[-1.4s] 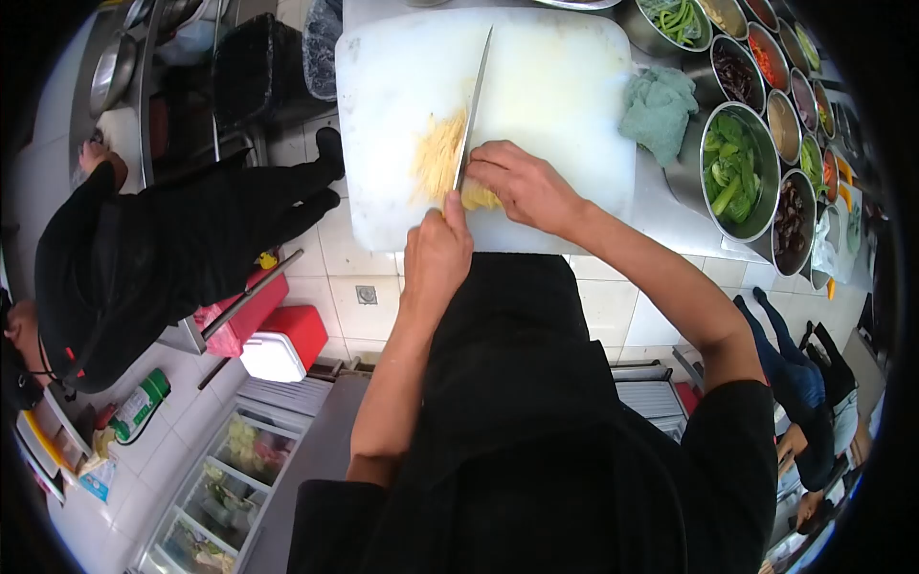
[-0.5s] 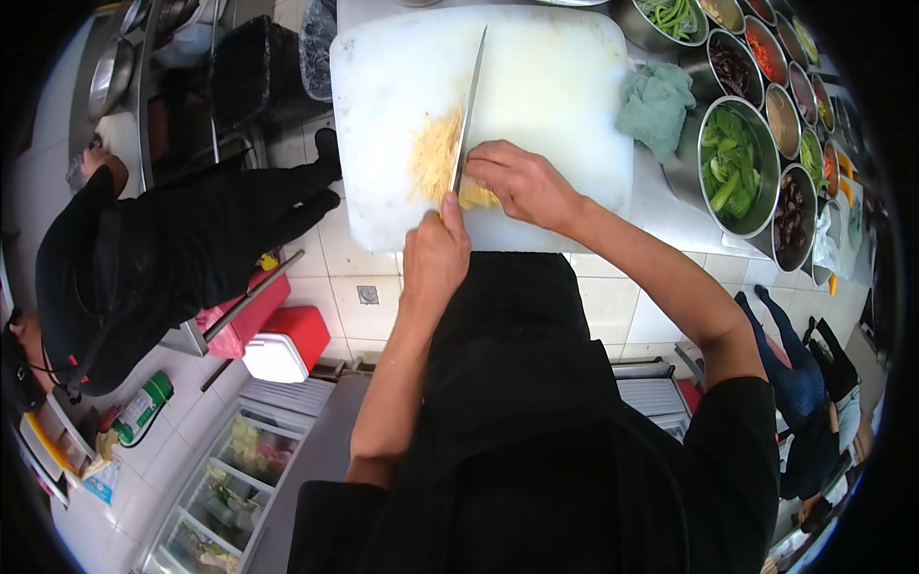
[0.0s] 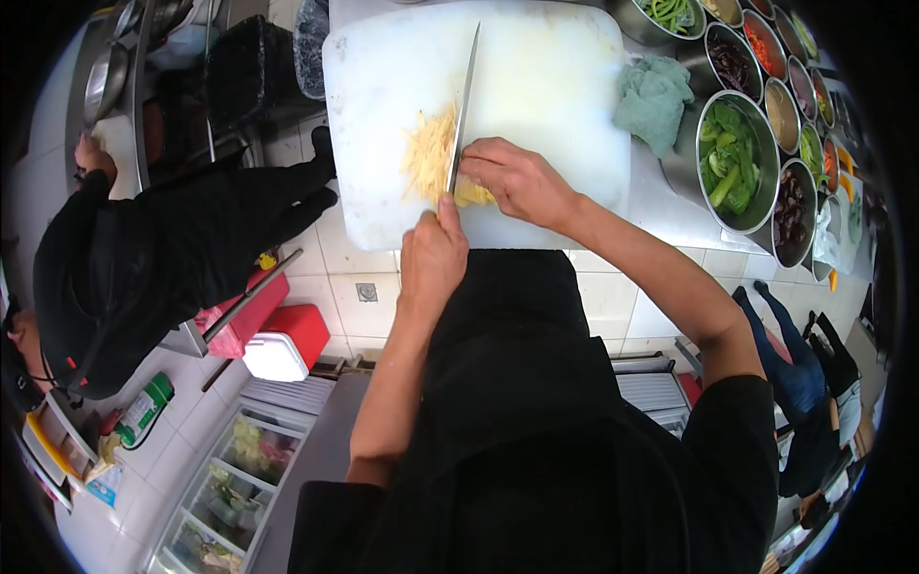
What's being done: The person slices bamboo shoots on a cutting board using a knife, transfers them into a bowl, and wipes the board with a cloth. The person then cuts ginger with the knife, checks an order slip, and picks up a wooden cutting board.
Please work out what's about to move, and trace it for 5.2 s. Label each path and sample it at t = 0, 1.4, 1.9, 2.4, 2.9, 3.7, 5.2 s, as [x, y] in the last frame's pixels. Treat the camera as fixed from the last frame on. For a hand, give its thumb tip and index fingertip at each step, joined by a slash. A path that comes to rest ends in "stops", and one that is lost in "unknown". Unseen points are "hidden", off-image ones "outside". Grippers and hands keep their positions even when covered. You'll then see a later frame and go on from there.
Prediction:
chef's knife with yellow handle: [458, 139] [456, 163] [456, 174] [457, 173] [459, 161] [456, 183] [460, 179]
left hand: [448, 197]/[445, 234] [446, 225]/[443, 258] [448, 233]/[444, 266] [449, 233]/[444, 261] [452, 221]/[447, 255] [443, 239]/[443, 277] [454, 236]/[449, 268]

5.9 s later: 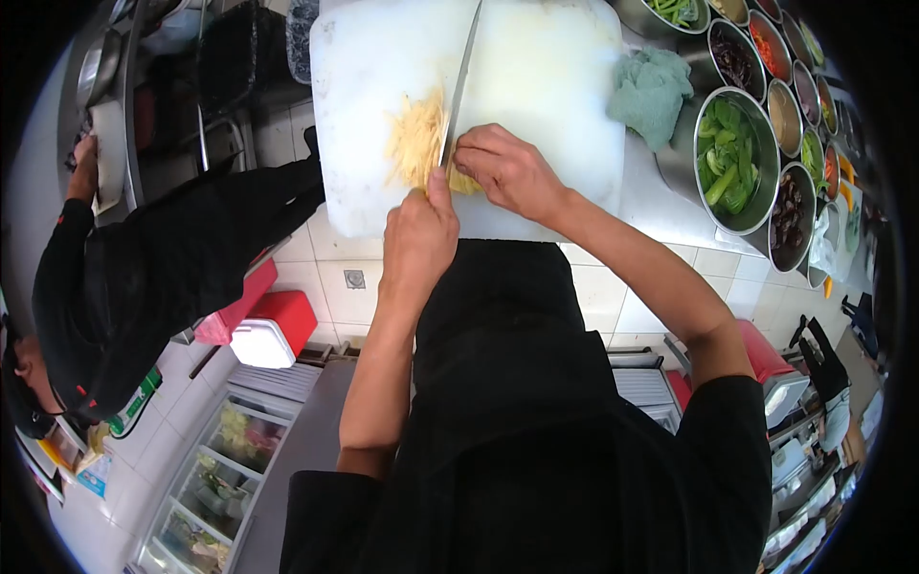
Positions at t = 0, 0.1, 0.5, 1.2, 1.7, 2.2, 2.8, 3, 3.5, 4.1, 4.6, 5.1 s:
chef's knife with yellow handle: [454, 115] [449, 147] [450, 129] [456, 143] [458, 126] [448, 183] [457, 147] [458, 131] [458, 159] [463, 122] [461, 136] [462, 157]
left hand: [437, 171]/[434, 212] [434, 208]/[430, 247] [434, 188]/[434, 228] [447, 206]/[443, 237] [446, 185]/[445, 222] [435, 244]/[435, 283] [448, 210]/[445, 242] [443, 189]/[440, 228] [447, 217]/[443, 252] [450, 189]/[447, 225] [447, 197]/[444, 237] [454, 214]/[447, 250]
right hand: [469, 165]/[463, 158] [469, 166]/[462, 160] [471, 168]/[463, 160] [467, 170]/[461, 160] [489, 166]/[466, 158] [494, 167]/[467, 157] [487, 167]/[469, 158] [487, 166]/[472, 156] [487, 166]/[473, 158] [496, 169]/[474, 164] [488, 167]/[476, 160] [485, 166]/[479, 161]

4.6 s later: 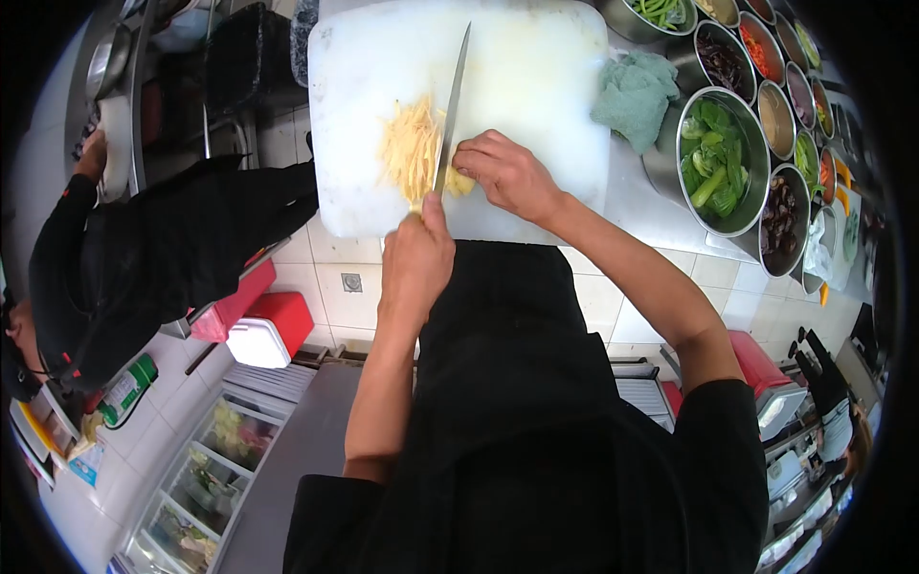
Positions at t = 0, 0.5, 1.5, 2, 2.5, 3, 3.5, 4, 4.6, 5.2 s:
chef's knife with yellow handle: [447, 139] [448, 159] [454, 122] [450, 156] [455, 141] [456, 129] [454, 123] [460, 118] [458, 160] [466, 119]
left hand: [431, 197]/[429, 236] [438, 214]/[432, 250] [440, 185]/[439, 223] [438, 210]/[437, 248] [448, 201]/[445, 231] [445, 185]/[445, 225] [439, 178]/[442, 223] [449, 179]/[446, 218] [446, 213]/[444, 253] [455, 185]/[452, 224]
right hand: [473, 169]/[461, 162] [470, 168]/[463, 163] [468, 167]/[463, 162] [469, 171]/[465, 165] [470, 173]/[465, 167] [471, 166]/[466, 158] [486, 175]/[467, 165] stops

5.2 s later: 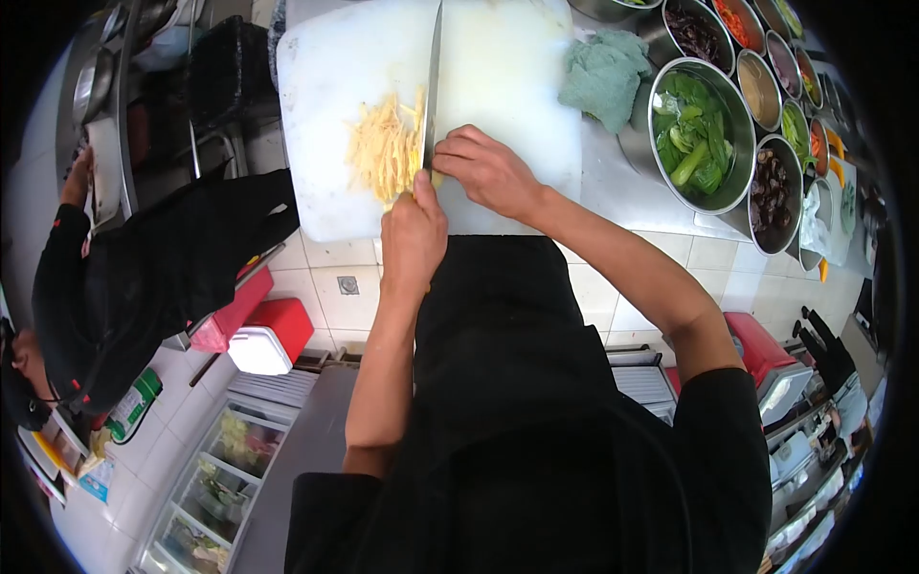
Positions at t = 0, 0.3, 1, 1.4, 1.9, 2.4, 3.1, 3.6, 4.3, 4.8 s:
chef's knife with yellow handle: [431, 115] [428, 140] [429, 153] [429, 153] [432, 132] [436, 107] [434, 118] [434, 110] [436, 100] [435, 124]
left hand: [422, 182]/[426, 220] [425, 199]/[427, 234] [421, 212]/[425, 247] [421, 212]/[425, 250] [426, 189]/[428, 225] [423, 183]/[428, 222] [427, 178]/[431, 215] [424, 164]/[429, 205] [426, 165]/[433, 202] [428, 174]/[437, 213]

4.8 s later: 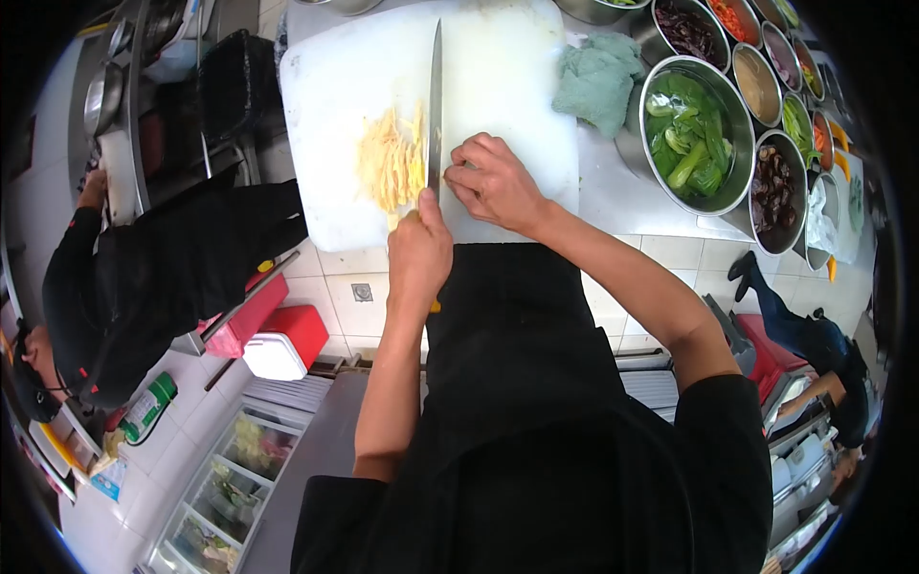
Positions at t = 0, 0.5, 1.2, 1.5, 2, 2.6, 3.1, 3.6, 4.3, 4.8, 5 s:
chef's knife with yellow handle: [434, 136] [388, 133] [329, 158] [360, 154] [380, 157] [401, 169] [323, 152] [307, 194] [302, 242] [295, 237] [294, 230]
bunch of pale yellow bamboo shoot strips: [393, 161] [393, 161] [388, 160] [403, 155] [403, 155] [403, 155] [403, 155] [403, 155] [389, 138] [402, 131] [409, 112]
left hand: [427, 185]/[439, 223] [365, 188]/[386, 234] [310, 218]/[325, 238] [348, 215]/[347, 224] [379, 226]/[367, 220] [398, 225]/[386, 227] [307, 206]/[349, 241] [289, 238]/[318, 268] [283, 271]/[301, 298] [280, 268]/[300, 296] [279, 263]/[300, 292]
right hand: [458, 184]/[455, 178] [452, 181]/[456, 164] [375, 207]/[401, 133] [370, 204]/[385, 175] [371, 190]/[373, 179] [339, 129]/[336, 120] [387, 133]/[387, 109] [453, 154]/[477, 131] [358, 169]/[411, 131] [392, 154]/[399, 122] [389, 138]/[393, 104]

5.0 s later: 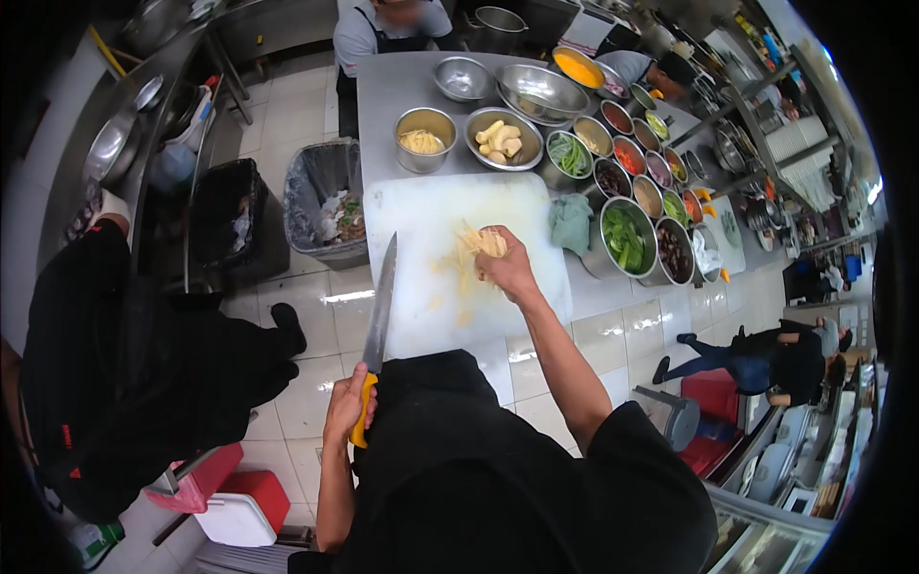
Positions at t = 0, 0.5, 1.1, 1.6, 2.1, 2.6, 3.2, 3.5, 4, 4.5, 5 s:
chef's knife with yellow handle: [376, 333] [376, 307] [380, 296] [389, 294] [389, 300] [392, 291] [395, 261] [420, 311] [412, 331] [401, 339] [417, 368]
bunch of pale yellow bamboo shoot strips: [482, 244] [423, 122] [417, 138] [413, 144] [411, 140] [426, 137] stops
small bunch of bamboo shoot scraps: [458, 276] [458, 276] [458, 276] [458, 276] [458, 276] [458, 276] [458, 276] [458, 309] [459, 312] [458, 311] hidden
left hand: [361, 362]/[371, 396] [367, 343]/[387, 378] [378, 338]/[398, 372] [382, 338]/[397, 373] [381, 345]/[392, 380] [379, 333]/[367, 363] [375, 291]/[347, 299] [385, 336]/[355, 337] [381, 366]/[353, 369] [376, 371]/[367, 392] [399, 378]/[397, 414]
right hand: [475, 258]/[476, 237] [425, 131]/[431, 113] [427, 135]/[421, 128] [425, 143]/[411, 138] [419, 140]/[407, 128] [438, 144]/[434, 139] [476, 303]/[491, 264] [474, 323]/[509, 275] [464, 323]/[487, 292] [474, 318]/[499, 293] [450, 297]/[474, 278]

